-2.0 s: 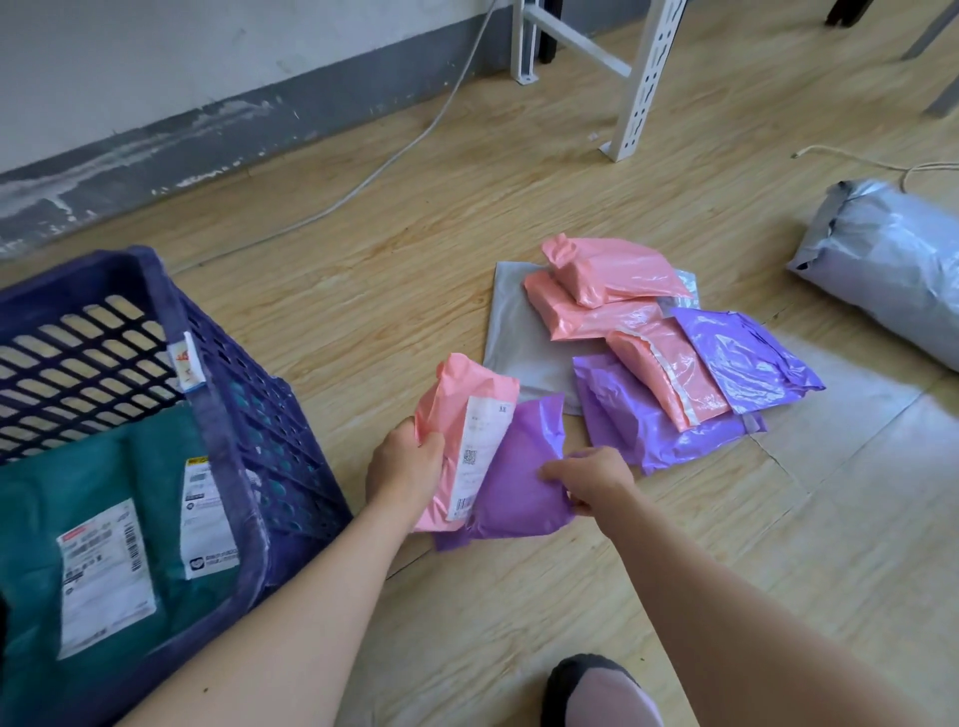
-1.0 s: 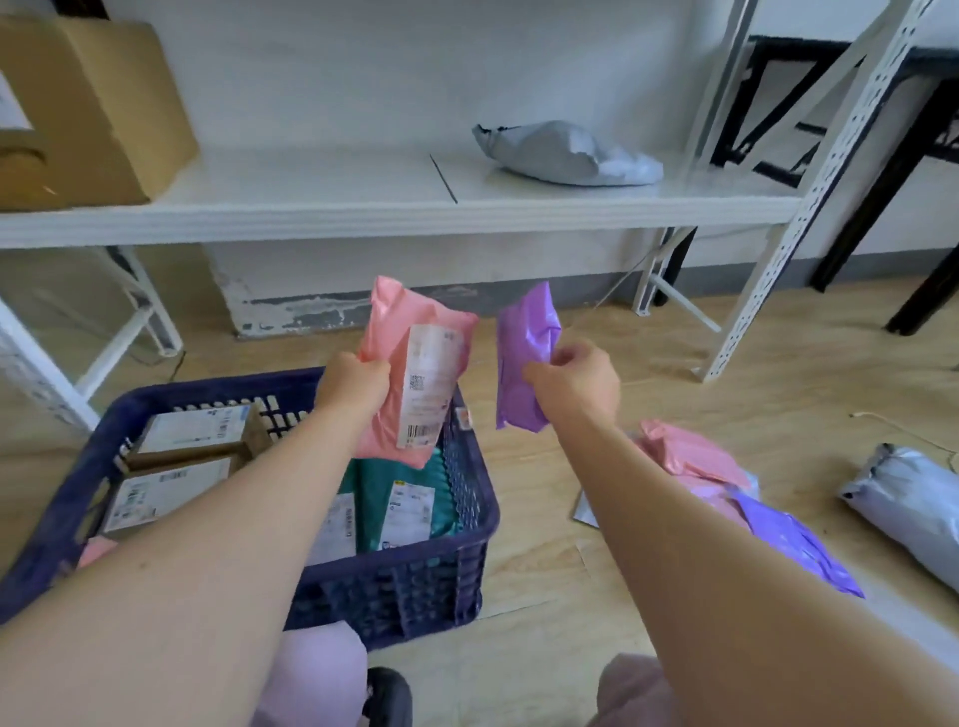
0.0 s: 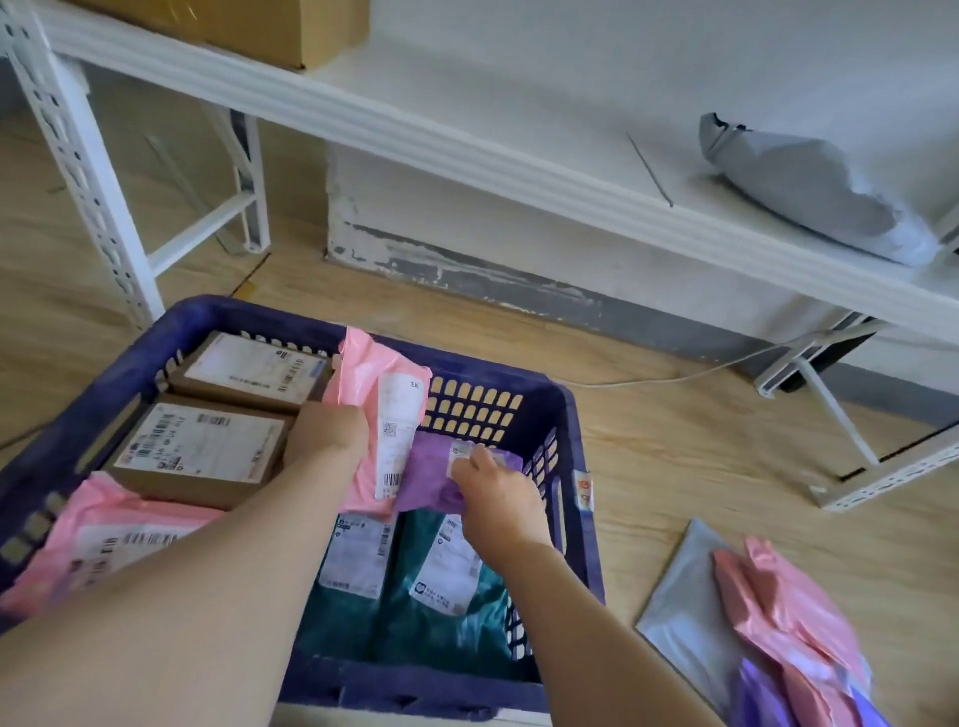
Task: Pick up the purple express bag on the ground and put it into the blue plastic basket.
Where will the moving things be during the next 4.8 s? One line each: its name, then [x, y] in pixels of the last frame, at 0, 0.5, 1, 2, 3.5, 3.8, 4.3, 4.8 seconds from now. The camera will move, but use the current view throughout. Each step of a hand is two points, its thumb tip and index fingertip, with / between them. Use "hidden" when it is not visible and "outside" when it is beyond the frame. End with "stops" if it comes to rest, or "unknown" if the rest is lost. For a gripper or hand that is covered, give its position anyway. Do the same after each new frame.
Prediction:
pink express bag: [378, 420] [438, 451] [446, 447] [534, 488] [441, 456] [433, 463] [414, 466] [415, 470]
purple express bag: [445, 472] [468, 506] [484, 510] [484, 510] [484, 510] [484, 510] [466, 510] [469, 515]
left hand: [336, 415]/[320, 419] [357, 443]/[343, 444] [350, 437]/[342, 445] [426, 433]/[434, 448] [329, 440]/[317, 449] [349, 453]/[324, 421] [391, 567]/[389, 476] [349, 532]/[389, 470]
right hand: [488, 499]/[462, 480] [465, 571]/[470, 549] [458, 482]/[458, 514] [488, 406]/[477, 413] [436, 524]/[432, 528] [419, 524]/[418, 523] [442, 544]/[448, 492] [432, 563]/[437, 555]

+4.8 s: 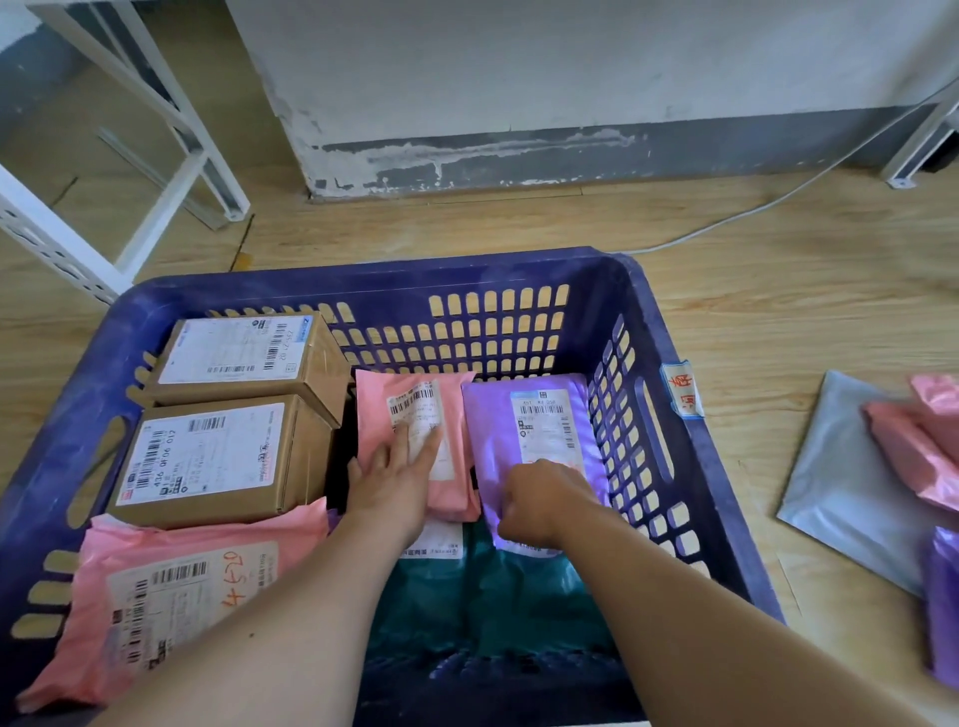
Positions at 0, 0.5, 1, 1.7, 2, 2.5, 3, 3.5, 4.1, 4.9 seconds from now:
pink express bag: [418, 439] [362, 591] stops
purple express bag: hidden outside outside outside outside outside outside outside outside [833, 494]
left hand: [409, 497]/[433, 419] [445, 443]/[464, 401] [768, 341]/[795, 321] outside outside outside outside outside outside [852, 498]/[835, 467]
right hand: [508, 512]/[513, 499] [555, 424]/[545, 432] outside outside outside outside outside outside outside outside

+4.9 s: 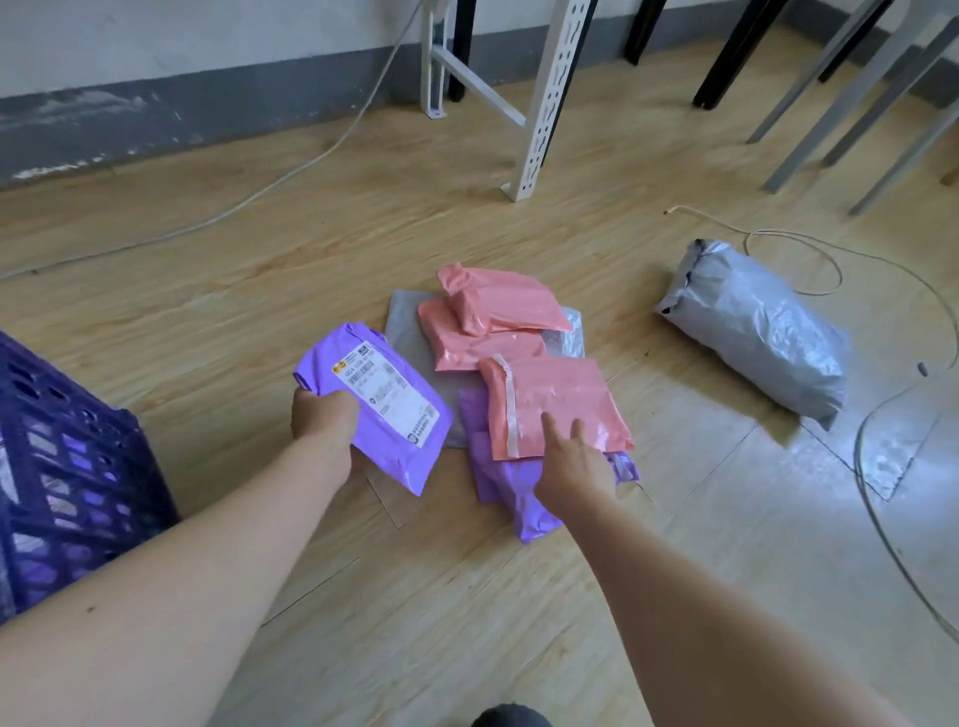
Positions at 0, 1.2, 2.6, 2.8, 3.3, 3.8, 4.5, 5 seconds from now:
purple express bag: [378, 402] [420, 430] hidden hidden hidden hidden outside outside
purple express bag: [527, 487] [578, 420] [186, 346] outside hidden hidden outside outside
pink express bag with white strip: [553, 405] [669, 412] stops
left hand: [341, 409]/[337, 385] [398, 416]/[403, 399] outside outside unknown
right hand: [562, 471]/[552, 409] [624, 420]/[623, 412] [298, 325]/[248, 341] [84, 388]/outside unknown

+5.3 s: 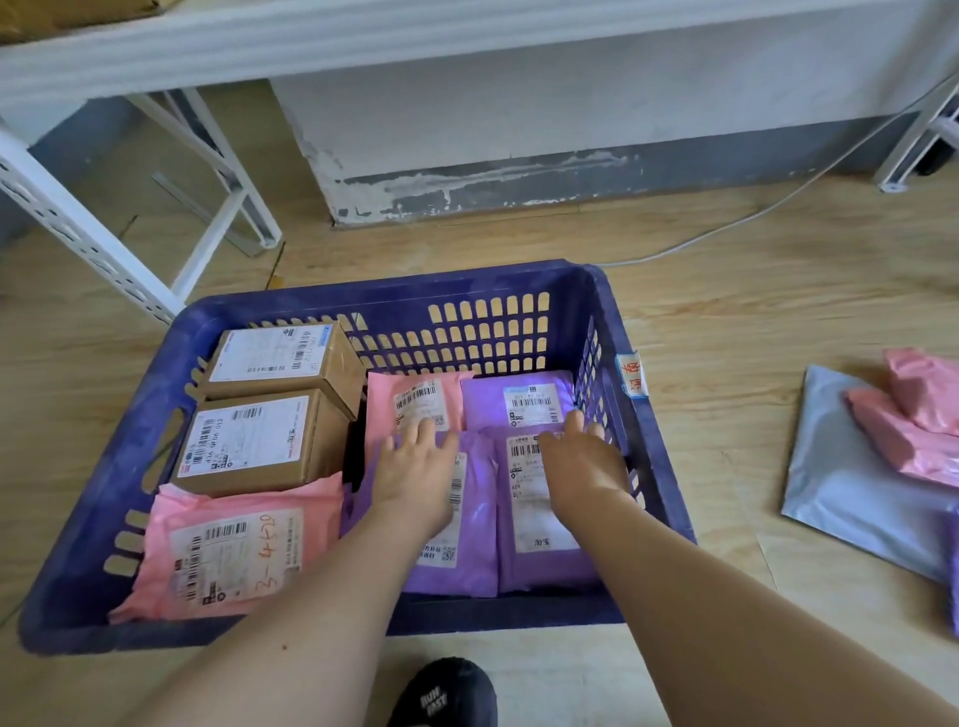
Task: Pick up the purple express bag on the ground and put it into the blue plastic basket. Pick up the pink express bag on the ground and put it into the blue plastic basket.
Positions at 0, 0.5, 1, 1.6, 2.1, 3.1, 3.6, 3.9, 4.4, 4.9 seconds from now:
pink express bag: [926, 390] [926, 390] [926, 390] [926, 390] [926, 390] [926, 390] [926, 390] [926, 390] [949, 412] outside
pink express bag: [904, 439] [904, 439] [904, 439] [904, 439] [904, 439] [904, 439] [904, 439] [904, 439] [908, 454] outside
left hand: [431, 488]/[451, 414] [460, 555]/[468, 440] [462, 552]/[470, 443] [493, 407]/[494, 350] [859, 457]/[842, 352] outside outside outside [893, 452]/[919, 427] outside
right hand: [577, 492]/[555, 436] [558, 541]/[518, 447] [549, 535]/[511, 453] [583, 404]/[565, 367] outside outside outside outside outside outside

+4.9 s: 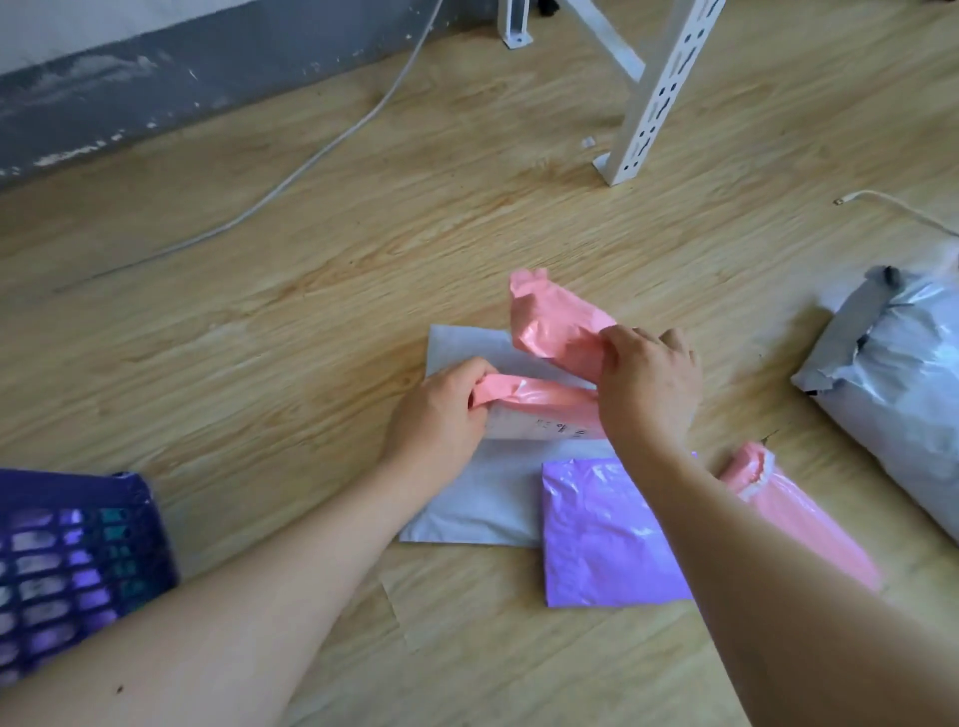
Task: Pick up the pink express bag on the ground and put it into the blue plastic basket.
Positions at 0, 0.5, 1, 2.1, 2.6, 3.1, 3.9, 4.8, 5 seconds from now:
pink express bag: [566, 327] [627, 392] hidden hidden outside outside outside outside outside
pink express bag: [539, 406] hidden hidden outside outside outside outside outside outside
right hand: [616, 353]/[603, 348] [789, 519]/[673, 486] unknown

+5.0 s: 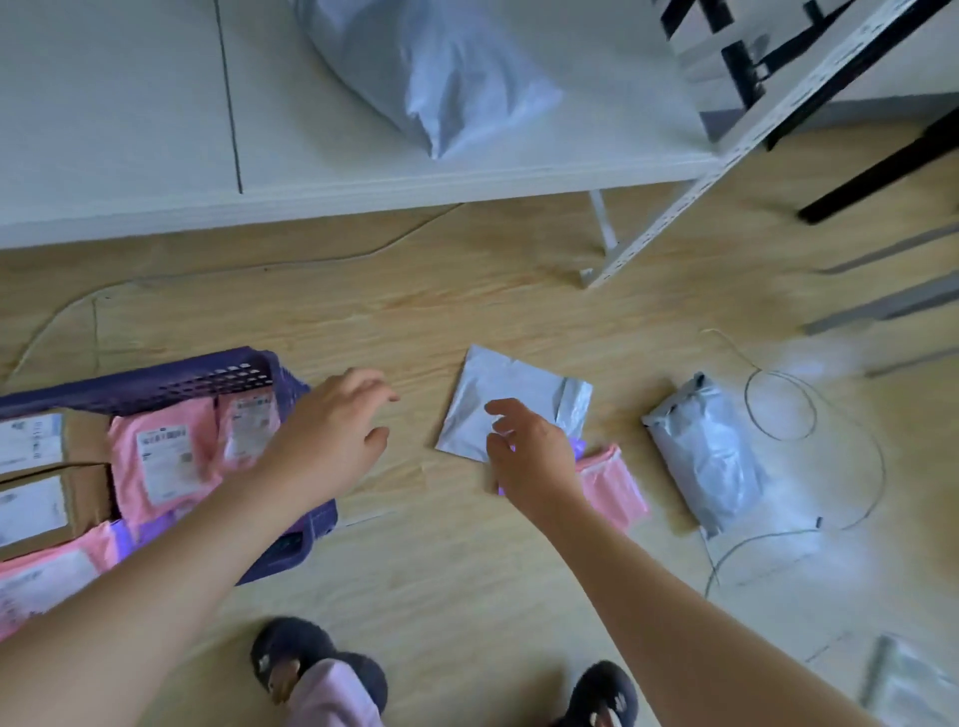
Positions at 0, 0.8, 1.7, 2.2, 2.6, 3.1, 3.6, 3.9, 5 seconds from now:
purple express bag: [575, 448] [575, 448] [554, 461] [587, 453] [651, 428] [680, 469] outside outside outside
pink express bag with white strip: [610, 487] [610, 487] [603, 491] [634, 474] [693, 443] [723, 417] [571, 601] outside outside
left hand: [391, 415]/[402, 380] [625, 487]/[619, 457] [546, 453]/[549, 428] [568, 446]/[571, 440] [625, 421]/[632, 424] [630, 505]/[670, 463] outside/[425, 696] outside outside
right hand: [499, 434]/[486, 402] [753, 467]/[721, 450] [603, 477]/[582, 451] [623, 451]/[634, 459] [698, 415]/[687, 432] [740, 390]/[736, 401] [594, 534]/[576, 580] [430, 663]/outside [0, 428]/outside

